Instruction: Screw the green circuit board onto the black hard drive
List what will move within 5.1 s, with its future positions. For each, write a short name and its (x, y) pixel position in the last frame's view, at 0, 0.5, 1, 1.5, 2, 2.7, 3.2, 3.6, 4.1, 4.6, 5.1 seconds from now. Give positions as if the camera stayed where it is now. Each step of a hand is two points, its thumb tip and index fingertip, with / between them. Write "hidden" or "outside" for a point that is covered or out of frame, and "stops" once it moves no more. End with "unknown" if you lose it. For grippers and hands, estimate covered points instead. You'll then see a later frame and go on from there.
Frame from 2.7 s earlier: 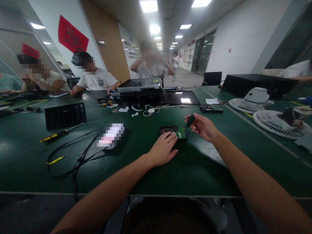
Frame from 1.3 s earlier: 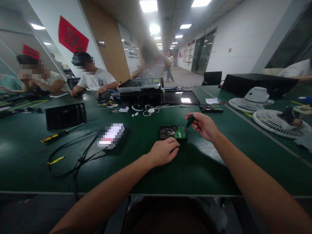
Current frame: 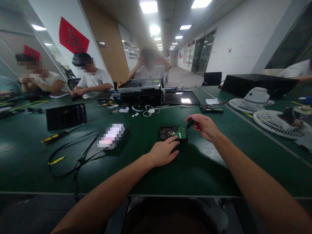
right hand: (191, 116)/(188, 119) (192, 117)/(187, 120) (192, 115)/(187, 120) (193, 115)/(187, 116) (191, 116)/(187, 119) (190, 116)/(186, 119) (193, 113)/(186, 117) (196, 110)/(188, 118) (194, 112)/(188, 117) (192, 113)/(187, 118) (192, 115)/(188, 119)

